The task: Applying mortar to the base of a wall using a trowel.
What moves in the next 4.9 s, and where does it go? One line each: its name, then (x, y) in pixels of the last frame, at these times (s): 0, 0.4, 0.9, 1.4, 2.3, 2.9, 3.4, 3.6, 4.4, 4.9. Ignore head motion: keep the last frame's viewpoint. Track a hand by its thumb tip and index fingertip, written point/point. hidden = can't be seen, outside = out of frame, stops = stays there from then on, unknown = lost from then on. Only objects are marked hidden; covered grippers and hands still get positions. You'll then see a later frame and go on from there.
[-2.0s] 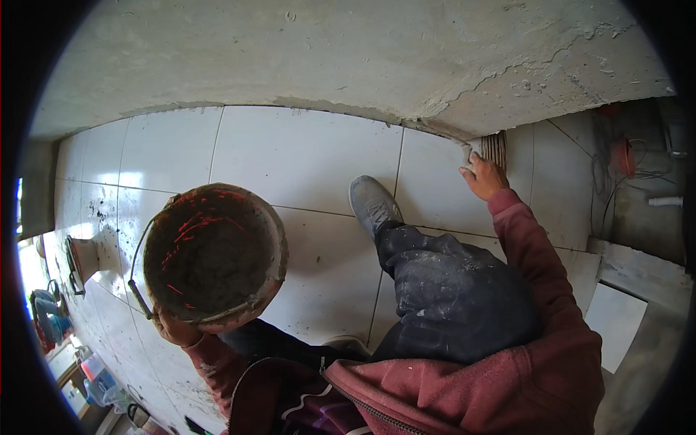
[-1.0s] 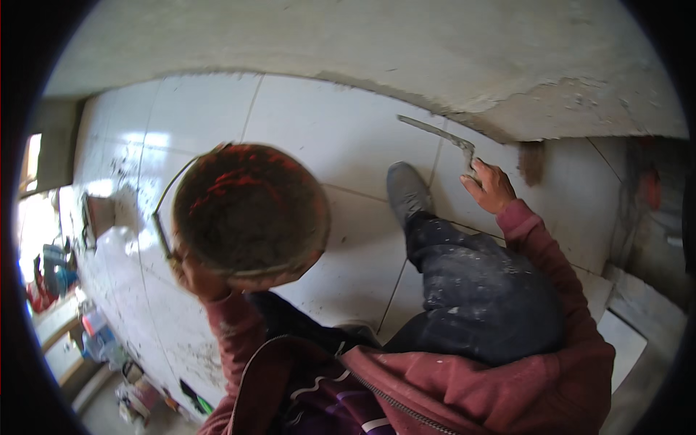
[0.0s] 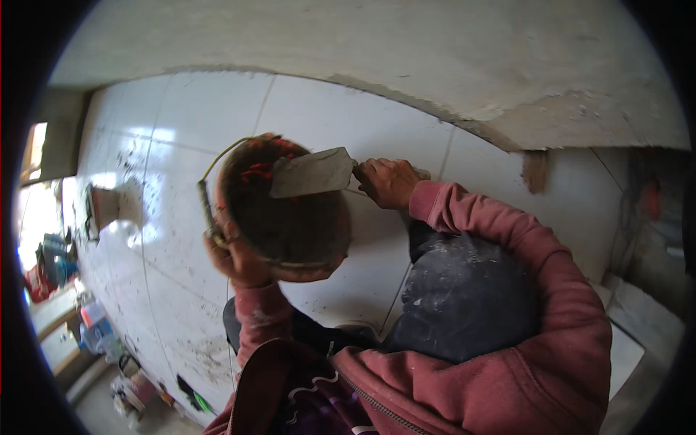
orange mortar bucket with wire handle: (284, 209) (279, 207) (267, 210) (263, 211) (257, 212) (261, 211) (262, 210) (256, 214) (279, 215) (284, 218)
metal trowel: (326, 171) (487, 161) (514, 156) (486, 136) (488, 144) (487, 139) (481, 134) (478, 132) (340, 159) (314, 188)
left hand: (226, 225)/(228, 212) (209, 221)/(211, 203) (191, 229)/(191, 211) (189, 240)/(189, 224) (184, 244)/(184, 230) (188, 234)/(189, 218) (188, 236)/(188, 221) (186, 240)/(185, 227) (221, 239)/(223, 230) (257, 245)/(247, 231)
right hand: (369, 184)/(371, 170) (491, 192)/(499, 186) (515, 187)/(522, 183) (493, 163)/(500, 158) (498, 171)/(507, 165) (498, 166)/(507, 160) (490, 160)/(497, 151) (491, 159)/(498, 151) (381, 189)/(382, 177) (340, 210)/(344, 197)

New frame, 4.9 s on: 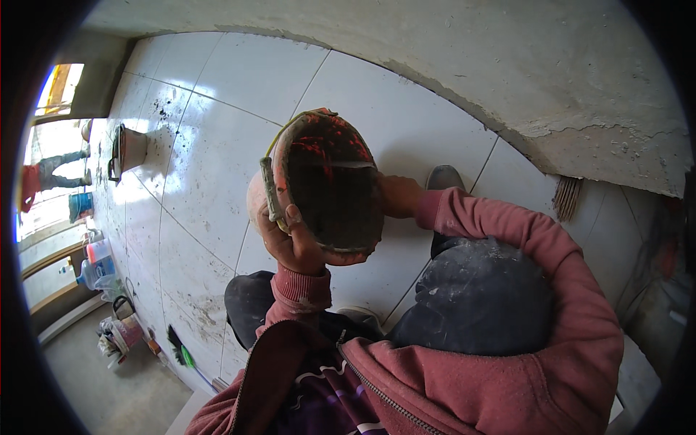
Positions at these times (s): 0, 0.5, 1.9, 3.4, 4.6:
orange mortar bucket with wire handle: (321, 187) (323, 178) (284, 190) (296, 182) (288, 181)
metal trowel: (353, 166) (418, 159) (395, 202) (520, 150) (526, 161)
left hand: (288, 208)/(280, 193) (256, 191)/(259, 175) (208, 213)/(213, 205) (211, 188)/(221, 180) (206, 189)/(212, 177)
right hand: (375, 194)/(380, 182) (444, 195)/(449, 177) (443, 216)/(438, 192) (524, 179)/(532, 172) (527, 192)/(536, 183)

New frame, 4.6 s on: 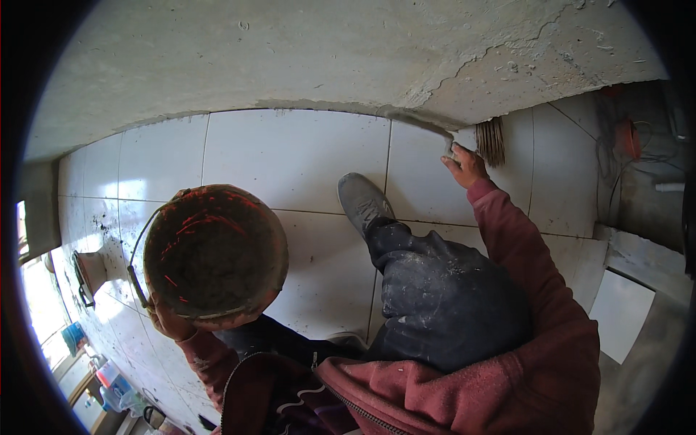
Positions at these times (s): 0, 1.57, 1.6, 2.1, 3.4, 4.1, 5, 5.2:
metal trowel: (432, 128) (404, 121) (409, 115) (415, 125) (400, 115) (430, 121) (421, 108) (345, 138)
right hand: (445, 158)/(452, 144) (425, 149)/(434, 138) (424, 147)/(433, 136) (431, 151)/(439, 137) (414, 146)/(422, 134) (444, 149)/(452, 138) (432, 144)/(441, 131) (375, 168)/(381, 151)

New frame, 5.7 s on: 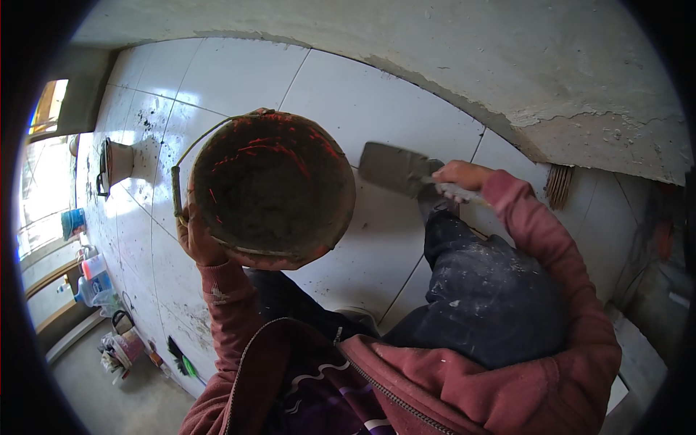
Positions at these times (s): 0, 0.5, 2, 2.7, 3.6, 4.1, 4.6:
orange mortar bucket with wire handle: (272, 189) (283, 189) (281, 191) (281, 191) (282, 190) (281, 190) (285, 183)
metal trowel: (406, 173) (376, 185) (472, 119) (474, 119) (470, 118) (512, 150) (448, 124)
left hand: (192, 207)/(197, 200) (205, 209)/(207, 198) (202, 212)/(209, 202) (202, 211)/(211, 202) (203, 216)/(209, 204) (200, 212)/(207, 201) (205, 197)/(210, 186)
right hand: (433, 177)/(440, 191) (424, 196)/(413, 180) (483, 155)/(492, 142) (482, 156)/(492, 145) (467, 153)/(478, 149) (509, 185)/(517, 180) (472, 177)/(465, 179)

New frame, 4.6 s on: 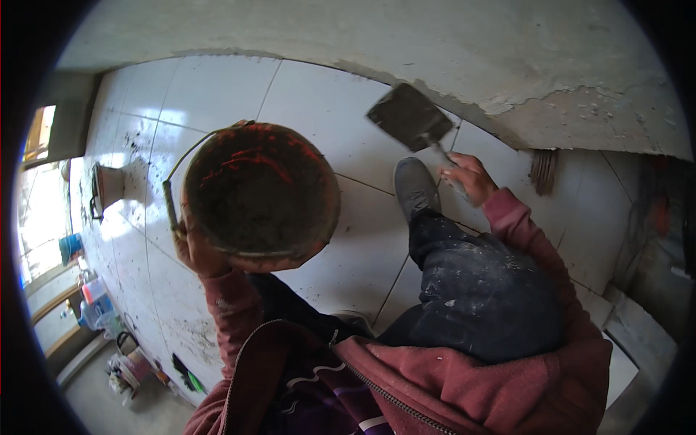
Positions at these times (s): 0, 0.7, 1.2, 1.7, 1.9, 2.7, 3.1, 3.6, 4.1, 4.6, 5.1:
orange mortar bucket with wire handle: (261, 197) (248, 202) (257, 201) (258, 198) (259, 197) (251, 204) (249, 205) (252, 204) (252, 202) stops
metal trowel: (416, 122) (374, 160) (363, 172) (386, 99) (368, 87) (368, 85) (374, 88) (377, 86) (382, 84) (396, 85) (375, 73)
left hand: (188, 217)/(192, 207) (173, 223)/(176, 215) (185, 223)/(188, 216) (187, 221)/(191, 211) (187, 221)/(192, 210) (181, 239)/(187, 232) (181, 238)/(186, 229) (182, 238)/(187, 234) (181, 235)/(186, 224) (180, 232)/(186, 224) (180, 228)/(187, 219)
right hand: (445, 171)/(440, 174) (417, 193)/(419, 179) (411, 185)/(408, 168) (405, 135)/(413, 120) (386, 124)/(395, 111) (383, 118)/(392, 103) (391, 122)/(400, 107) (394, 118)/(401, 103) (393, 117)/(402, 102) (407, 119)/(416, 105) (390, 112)/(399, 95)

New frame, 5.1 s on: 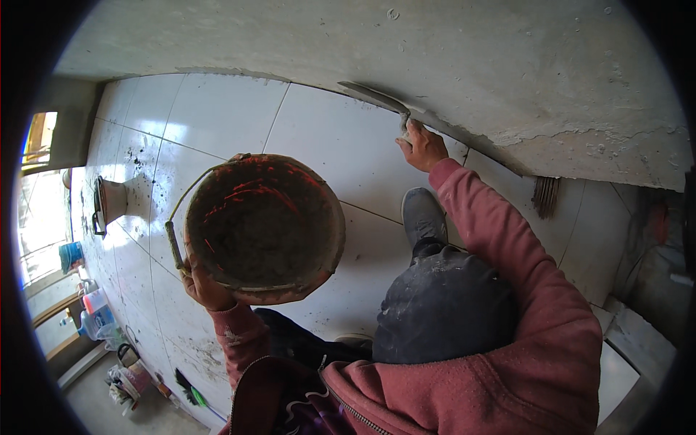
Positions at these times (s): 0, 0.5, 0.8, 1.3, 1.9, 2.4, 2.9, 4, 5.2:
metal trowel: (386, 100) (380, 106) (400, 128) (423, 109) (411, 110) (428, 115) (319, 206) (435, 140) (405, 110)
left hand: (193, 257)/(200, 247) (194, 249)/(200, 243) (193, 250)/(196, 235) (192, 255)/(198, 246) (192, 252)/(199, 247) (192, 251)/(198, 240) (212, 255)/(212, 246) (205, 251)/(205, 234) (203, 254)/(203, 236)
right hand: (401, 140)/(409, 123) (391, 139)/(400, 125) (414, 162)/(423, 148) (432, 149)/(440, 132) (420, 150)/(430, 132) (438, 155)/(449, 138) (344, 222)/(349, 209) (449, 176)/(456, 162) (418, 148)/(426, 132)

